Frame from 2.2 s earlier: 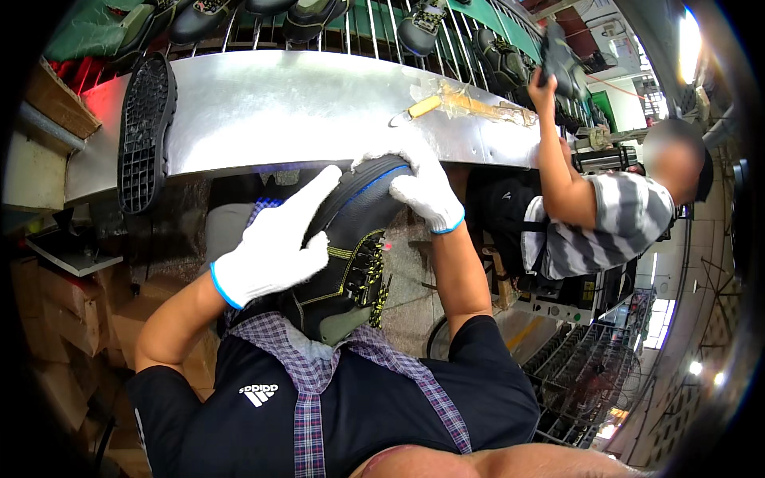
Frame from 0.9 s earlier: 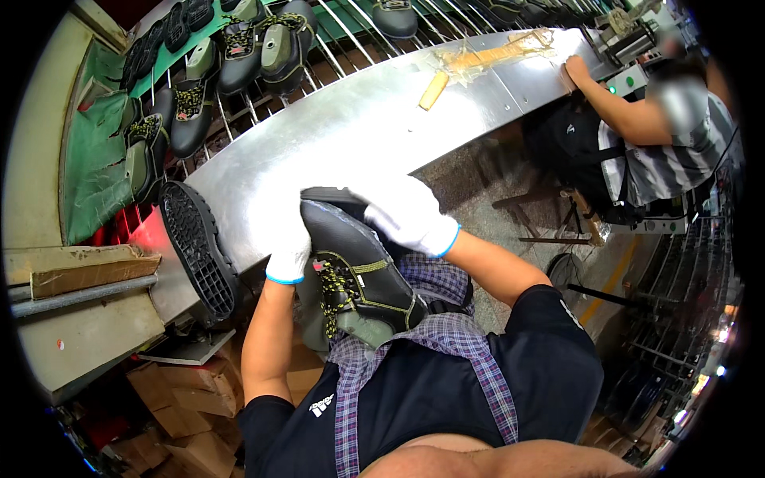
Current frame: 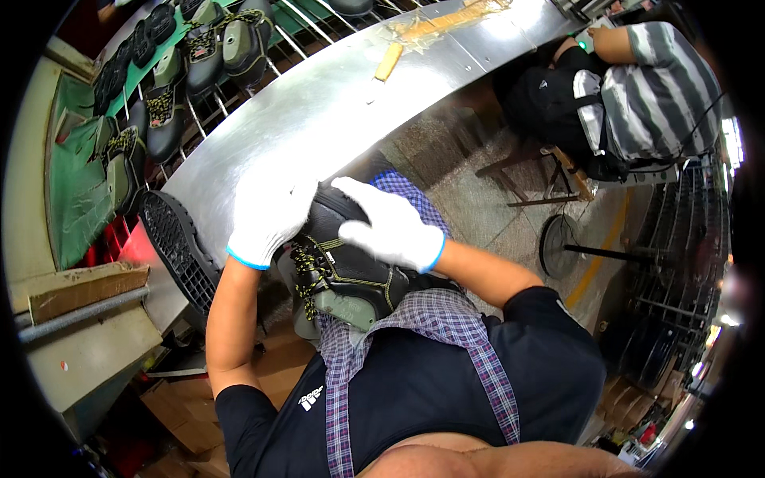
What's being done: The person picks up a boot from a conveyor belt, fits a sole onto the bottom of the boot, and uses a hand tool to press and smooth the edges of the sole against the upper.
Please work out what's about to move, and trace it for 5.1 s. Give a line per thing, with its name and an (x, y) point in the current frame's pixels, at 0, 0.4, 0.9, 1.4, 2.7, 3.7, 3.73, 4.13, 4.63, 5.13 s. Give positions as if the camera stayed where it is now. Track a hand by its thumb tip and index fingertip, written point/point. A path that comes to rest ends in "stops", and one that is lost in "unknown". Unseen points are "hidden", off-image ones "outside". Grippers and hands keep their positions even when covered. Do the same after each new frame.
black boot with yellow laces: (341, 263) (335, 264) (340, 248) (331, 241) (210, 154) (238, 237) (239, 234) (255, 236) (221, 155) (192, 142)
black rubber sole: (347, 203) (337, 201) (332, 181) (301, 163) (266, 112) (278, 146) (274, 151) (280, 195) (265, 139) (222, 109)
left hand: (313, 176)/(308, 173) (298, 171)/(296, 171) (270, 166)/(273, 154) (244, 161)/(251, 140) (195, 166)/(141, 106) (283, 285)/(203, 210) (283, 285)/(203, 212) (298, 273)/(215, 221) (237, 200)/(169, 104) (183, 143)/(138, 69)
right hand: (346, 226)/(342, 179) (359, 276)/(351, 208) (318, 227)/(323, 150) (307, 222)/(286, 129) (287, 73)/(271, 62) (367, 110)/(265, 82) (363, 124)/(252, 93) (319, 242)/(234, 178) (208, 104)/(185, 92) (232, 86)/(212, 67)

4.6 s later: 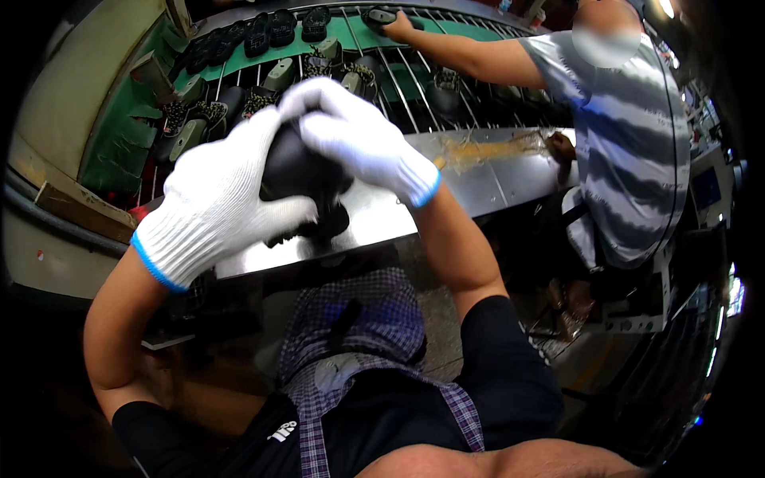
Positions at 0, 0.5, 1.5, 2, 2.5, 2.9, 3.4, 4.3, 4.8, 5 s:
black boot with yellow laces: (299, 173) (263, 158) (269, 148) (236, 165) (338, 179) (386, 282) (382, 277) (382, 280) (424, 201) (440, 101)
black rubber sole: (337, 179) (299, 145) (303, 144) (259, 147) (378, 142) (412, 257) (414, 256) (406, 246) (456, 234) (470, 109)
left hand: (295, 213)/(283, 111) (264, 149)/(258, 68) (265, 124)/(247, 63) (227, 141)/(201, 101) (342, 230)/(303, 144) (387, 353)/(411, 337) (388, 359)/(410, 351) (380, 354)/(412, 350) (374, 302)/(384, 270) (340, 263)/(338, 236)
right hand: (308, 131)/(291, 111) (314, 129)/(303, 105) (313, 209)/(320, 167) (284, 208)/(294, 158) (393, 195)/(386, 140) (441, 304)/(430, 277) (418, 320)/(424, 302) (399, 269)/(397, 260) (454, 201)/(422, 195) (473, 109)/(447, 119)

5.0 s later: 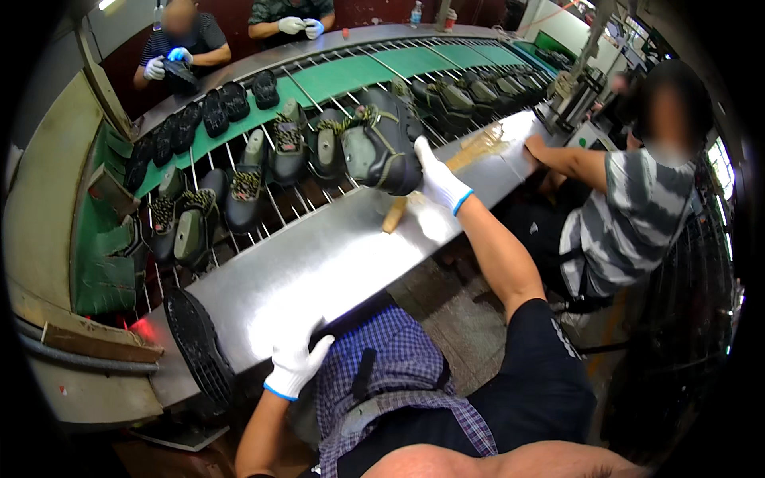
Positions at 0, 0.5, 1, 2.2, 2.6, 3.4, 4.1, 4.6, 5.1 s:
black rubber sole: (412, 143) (392, 136) (392, 136) (392, 136) (392, 136) (392, 136) hidden hidden hidden
black boot with yellow laces: (403, 96) (407, 107) (428, 120) (330, 380) (369, 330) (384, 344) (390, 359) stops
black rubber sole: (200, 349) (200, 349) (200, 349) (200, 349) (200, 349) (310, 338) (336, 320) (331, 313) (333, 322)
left hand: (332, 342)/(322, 320) (325, 308)/(320, 303) (323, 305)/(319, 299) (300, 370)/(261, 336) (173, 296)/(145, 294) (297, 333)/(303, 298) (326, 285)/(356, 286) (332, 310)/(332, 292) (345, 313)/(349, 296)
right hand: (415, 145)/(392, 161) (408, 118)/(431, 112) (442, 106)/(422, 117) (366, 347)/(362, 353) (394, 315)/(370, 328) (391, 318)/(361, 355) (404, 350)/(388, 357) (395, 353)/(380, 359) (399, 355)/(383, 361)

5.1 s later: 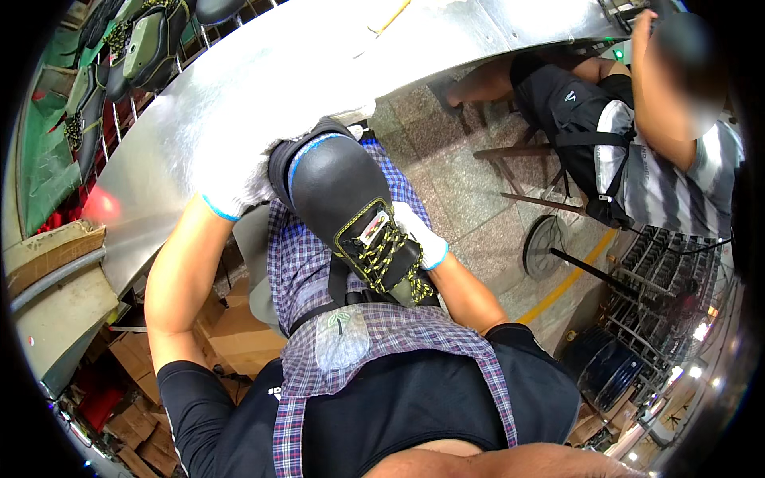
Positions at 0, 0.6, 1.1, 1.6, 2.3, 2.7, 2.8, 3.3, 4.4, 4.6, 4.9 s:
black boot with yellow laces: (356, 219) (356, 223) (319, 220) (364, 233) (366, 239) (349, 238) (351, 237) (312, 229) (296, 234) (294, 235) (296, 240)
black rubber sole: (290, 158) (296, 173) (257, 128) (311, 185) (312, 158) (279, 156) (304, 155) (241, 199) (290, 144) (339, 173) (326, 189)
left hand: (303, 144)/(314, 119) (289, 98)/(363, 108) (281, 207)/(260, 112) (327, 241)/(289, 199) (315, 163)/(321, 115) (302, 193)/(308, 110) (311, 215)/(308, 127) (261, 267)/(208, 172) (226, 137)/(235, 131) (224, 123)/(238, 122) (236, 127)/(240, 122)
right hand: (377, 213)/(355, 218) (377, 218)/(356, 221) (368, 212)/(353, 208) (344, 169)/(317, 87) (363, 187)/(333, 99) (345, 184)/(322, 91) (352, 175)/(326, 88) (331, 108)/(285, 114) (305, 146)/(289, 114) (282, 128)/(268, 108) (326, 191)/(323, 150)

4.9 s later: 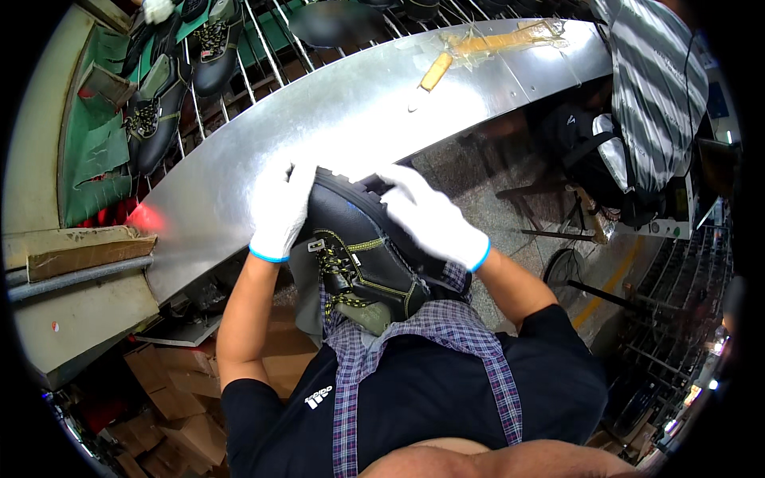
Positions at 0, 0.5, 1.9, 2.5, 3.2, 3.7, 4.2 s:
black boot with yellow laces: (359, 257) (369, 266) (270, 203) (231, 171) (220, 199) (242, 163) (265, 137)
black rubber sole: (382, 217) (384, 204) (293, 135) (265, 91) (256, 119) (275, 121) (320, 106)
left hand: (311, 162)/(312, 159) (346, 172)/(341, 177) (207, 226)/(247, 193) (241, 217)/(203, 125) (259, 242)/(189, 166) (282, 214)/(211, 141) (277, 192)/(216, 133)
right hand: (387, 217)/(382, 186) (374, 237)/(375, 192) (324, 250)/(285, 123) (276, 132)/(216, 64) (293, 89)/(240, 62) (255, 114)/(228, 92) (271, 69)/(245, 63)

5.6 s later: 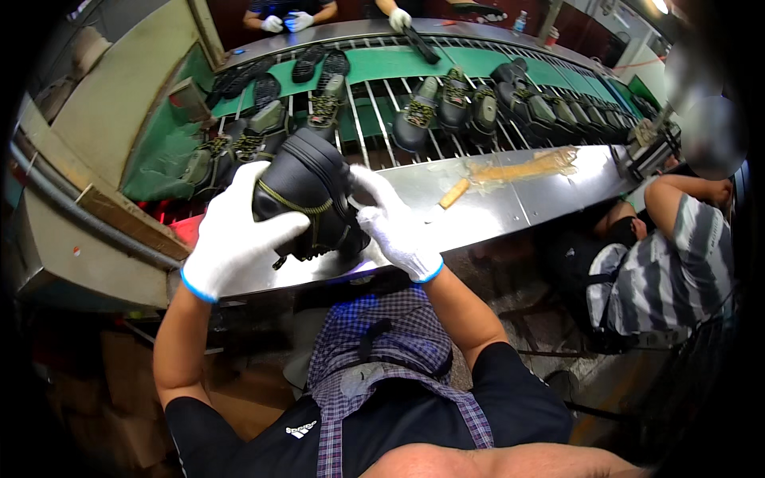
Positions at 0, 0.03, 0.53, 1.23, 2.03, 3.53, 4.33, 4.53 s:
black boot with yellow laces: (299, 201) (311, 200) (397, 318) (394, 312) (391, 316) (387, 304) (495, 131) (487, 126)
black rubber sole: (338, 179) (351, 180) (422, 297) (419, 284) (413, 302) (411, 286) (515, 134) (503, 125)
left hand: (300, 220)/(269, 166) (314, 230)/(282, 169) (402, 379)/(424, 359) (405, 374)/(427, 366) (385, 376)/(404, 365) (372, 378)/(396, 372) (261, 253)/(249, 230) (259, 163)/(255, 138)
right hand: (359, 213)/(357, 175) (365, 205)/(365, 164) (457, 334)/(448, 302) (430, 324)/(444, 324) (423, 297)/(438, 321) (403, 321)/(390, 290) (492, 100)/(509, 90) (407, 94)/(418, 69)

